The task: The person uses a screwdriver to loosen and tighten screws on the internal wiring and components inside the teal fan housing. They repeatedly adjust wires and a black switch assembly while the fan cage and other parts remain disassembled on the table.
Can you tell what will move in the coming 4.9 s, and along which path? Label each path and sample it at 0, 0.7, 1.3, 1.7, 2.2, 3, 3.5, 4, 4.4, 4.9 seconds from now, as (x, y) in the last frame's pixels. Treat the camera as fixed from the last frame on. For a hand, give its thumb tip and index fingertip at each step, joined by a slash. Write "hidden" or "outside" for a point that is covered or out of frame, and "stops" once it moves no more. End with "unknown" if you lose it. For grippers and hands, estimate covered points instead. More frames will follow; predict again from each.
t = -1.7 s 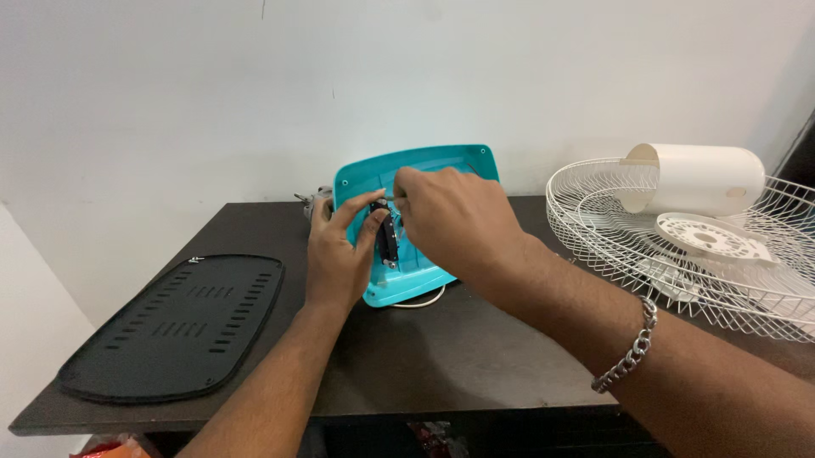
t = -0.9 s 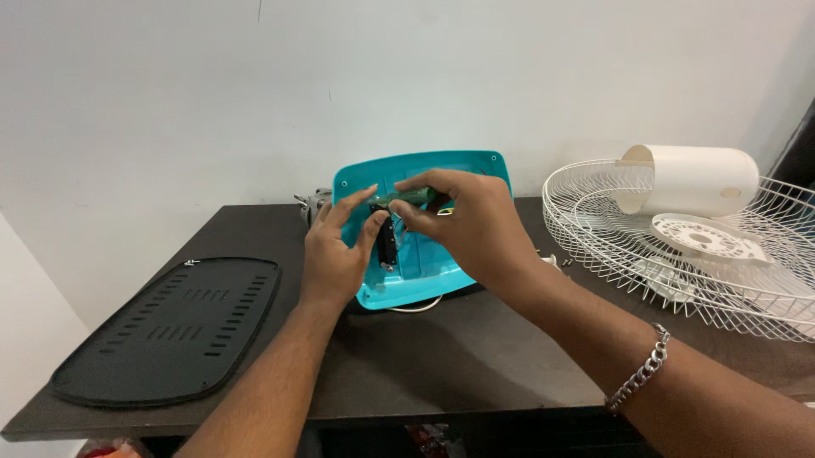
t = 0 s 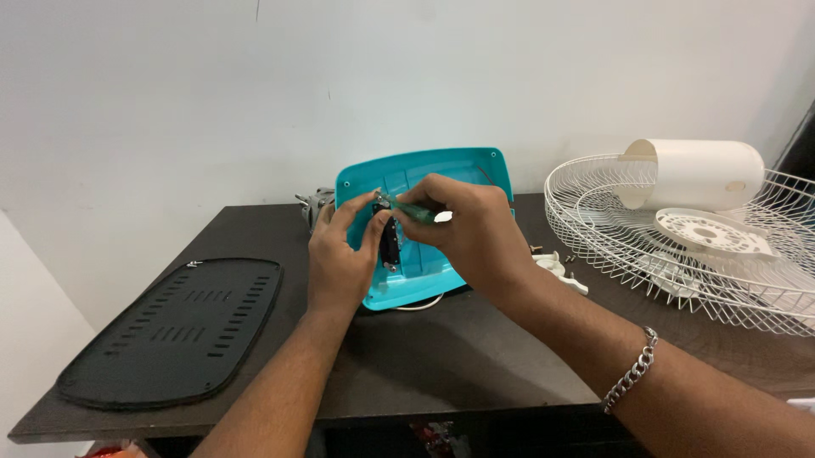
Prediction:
green-handled screwdriver: (413, 211) (412, 210) (404, 200) (402, 213) (405, 213) (393, 204) (387, 198) (412, 182) (411, 260) (410, 280)
left hand: (388, 214)/(374, 191) (387, 214)/(375, 188) (385, 215)/(375, 192) (382, 216)/(376, 192) (385, 214)/(373, 194) (372, 205)/(380, 187) (368, 204)/(378, 190) (377, 203)/(378, 194) stops
right hand: (398, 218)/(406, 201) (396, 219)/(406, 202) (394, 209)/(392, 182) (386, 226)/(381, 195) (404, 223)/(378, 190) (381, 234)/(369, 210) (382, 228)/(368, 208) (408, 199)/(398, 163) (401, 274)/(395, 255) (409, 289)/(402, 280)

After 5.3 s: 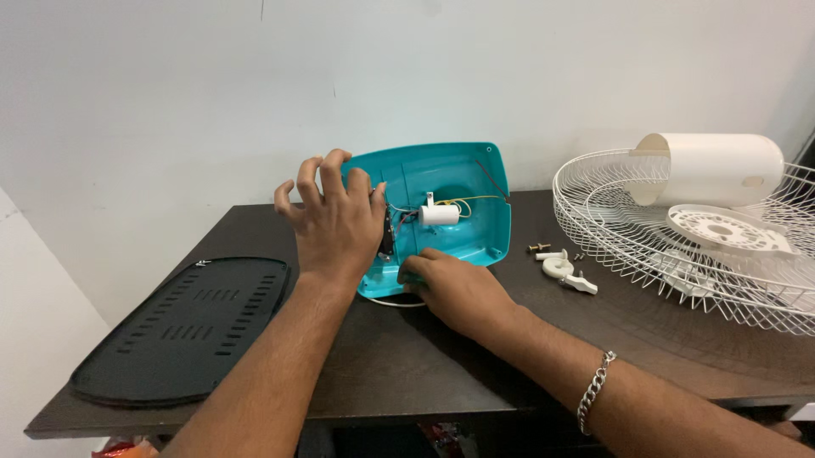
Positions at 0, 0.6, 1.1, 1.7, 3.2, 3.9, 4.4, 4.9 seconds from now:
small silver screw: hidden hidden hidden hidden (381, 191) hidden hidden (276, 302)
left hand: (381, 188)/(358, 194) (387, 186)/(358, 207) (386, 191)/(360, 200) (377, 182)/(354, 209) (380, 200)/(365, 205) (376, 181)/(352, 199) (269, 271)/(262, 272) (265, 258)/(252, 278)

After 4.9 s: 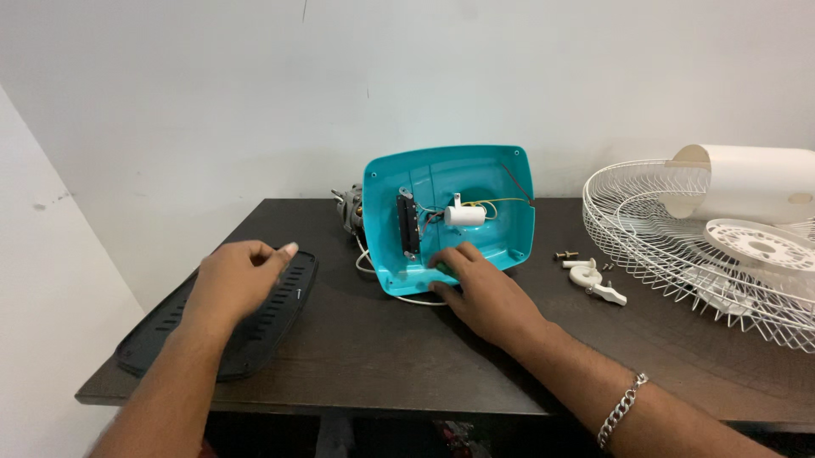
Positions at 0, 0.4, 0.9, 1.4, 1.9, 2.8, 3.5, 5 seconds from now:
green-handled screwdriver: (444, 268) (500, 254) (490, 255) (468, 275) (470, 274) (451, 267) (454, 271) (451, 275)
left hand: (295, 252)/(281, 271) (367, 243)/(357, 240) (429, 261)/(420, 218) (431, 262)/(427, 208) (429, 263)/(423, 214) (432, 263)/(431, 229) (428, 257)/(420, 232) (427, 262)/(420, 235)
right hand: (434, 290)/(433, 265) (490, 238)/(477, 238) (472, 251)/(480, 252) (448, 272)/(466, 268) (452, 267)/(471, 268) (459, 288)/(453, 276) (450, 277)/(441, 275) (461, 270)/(448, 288)

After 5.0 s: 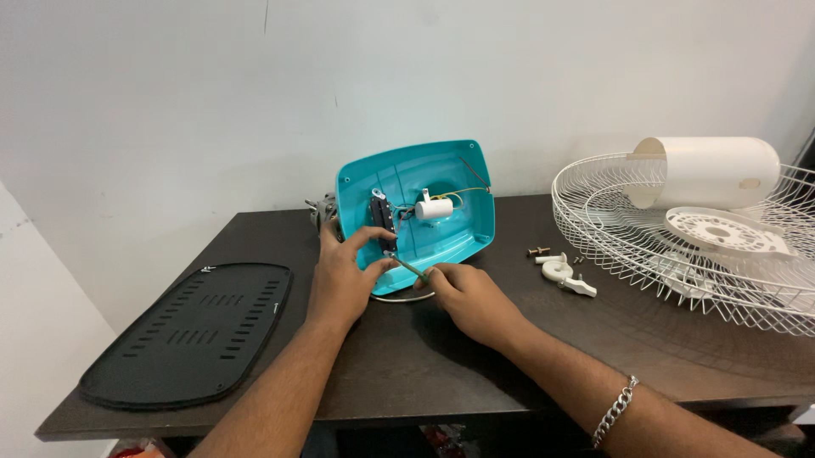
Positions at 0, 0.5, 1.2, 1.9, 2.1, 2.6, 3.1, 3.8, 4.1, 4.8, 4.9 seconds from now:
green-handled screwdriver: (424, 276) (421, 268) (416, 266) (415, 266) (411, 266) (407, 262) (405, 261) (428, 266) (417, 265) (410, 259) (410, 258)
left hand: (399, 265)/(391, 239) (402, 266)/(394, 236) (401, 270)/(394, 237) (398, 269)/(395, 238) (395, 269)/(394, 237) (400, 268)/(394, 237) (401, 265)/(396, 256) (398, 266)/(384, 243) (400, 266)/(382, 243) (409, 266)/(403, 246) (408, 267)/(402, 247)
right hand: (433, 270)/(422, 289) (407, 267)/(418, 281) (424, 267)/(430, 281) (421, 268)/(417, 281) (417, 272)/(428, 287) (421, 271)/(432, 283) (416, 267)/(418, 269) (427, 252)/(412, 272) (413, 271)/(410, 283) (417, 260)/(423, 251) (412, 265)/(422, 254)

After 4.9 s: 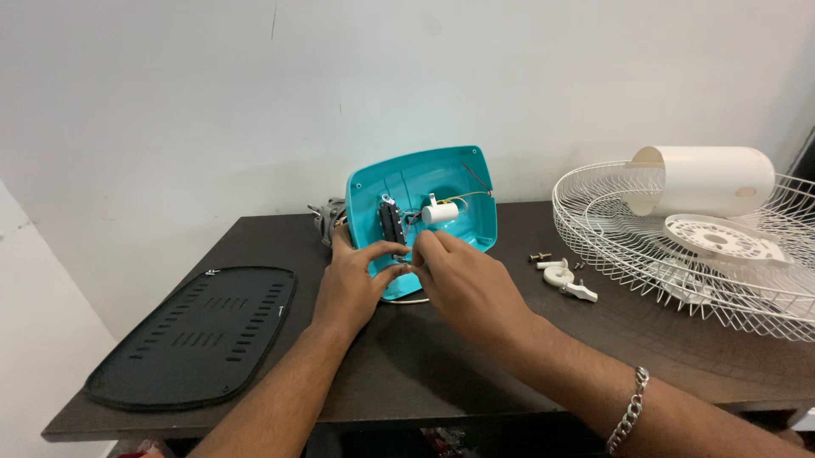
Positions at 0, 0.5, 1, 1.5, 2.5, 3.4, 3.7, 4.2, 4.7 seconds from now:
teal plastic fan base housing: (422, 220) (423, 221) (429, 226) (430, 226) (431, 224) (429, 222) (426, 221) (402, 222) (406, 221)
green-handled screwdriver: (413, 262) (413, 268) (416, 264) hidden hidden (436, 264) (424, 244) (419, 287) (419, 291)
left hand: (409, 271)/(404, 251) (400, 272)/(382, 260) (398, 277)/(386, 254) (399, 273)/(387, 257) (400, 273)/(401, 261) (409, 278)/(401, 262) (399, 271)/(399, 258) (377, 268)/(358, 267) (372, 267)/(373, 260)
right hand: (415, 269)/(425, 259) (421, 285)/(414, 269) (417, 294)/(396, 275) (420, 315)/(399, 300) (407, 314)/(396, 299) (423, 223)/(405, 209) (398, 246)/(389, 235) (408, 303)/(402, 294) (409, 303)/(401, 291)

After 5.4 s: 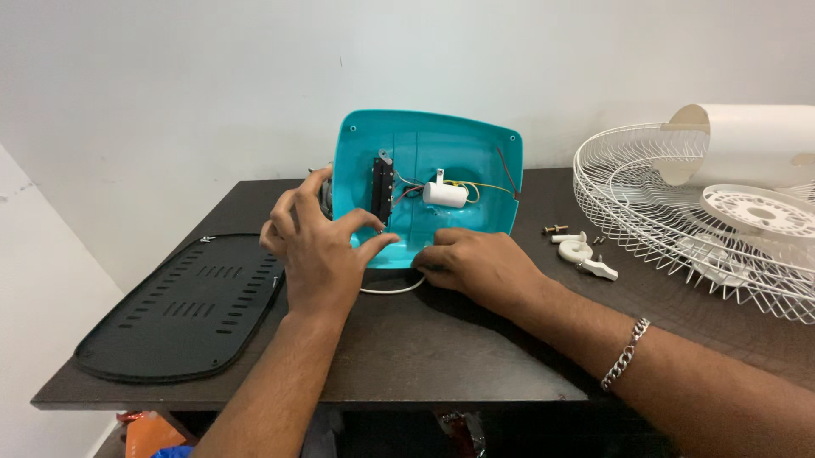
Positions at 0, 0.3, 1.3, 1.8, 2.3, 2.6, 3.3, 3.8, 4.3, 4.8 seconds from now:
green-handled screwdriver: (429, 270) (430, 268) (430, 268) (431, 267) (433, 267) (433, 267) (435, 267) (435, 270) (437, 266) (480, 226)
small silver screw: (383, 230) (386, 232) (385, 236) (384, 238) (382, 236) (384, 236) (382, 238) (363, 233) (319, 259) (274, 286)
left hand: (396, 246)/(375, 242) (389, 246)/(380, 241) (396, 231)/(375, 227) (390, 249)/(380, 239) (382, 244)/(374, 239) (385, 237)/(370, 244) (383, 242)/(371, 242) (363, 236)/(350, 240) (262, 301)/(256, 292) (290, 242)/(274, 213)
right hand: (427, 278)/(421, 264) (429, 277)/(422, 264) (429, 275)/(423, 261) (429, 275)/(426, 263) (430, 275)/(426, 264) (431, 275)/(427, 265) (431, 275)/(429, 265) (432, 277)/(428, 267) (430, 276)/(427, 264) (464, 223)/(449, 209)

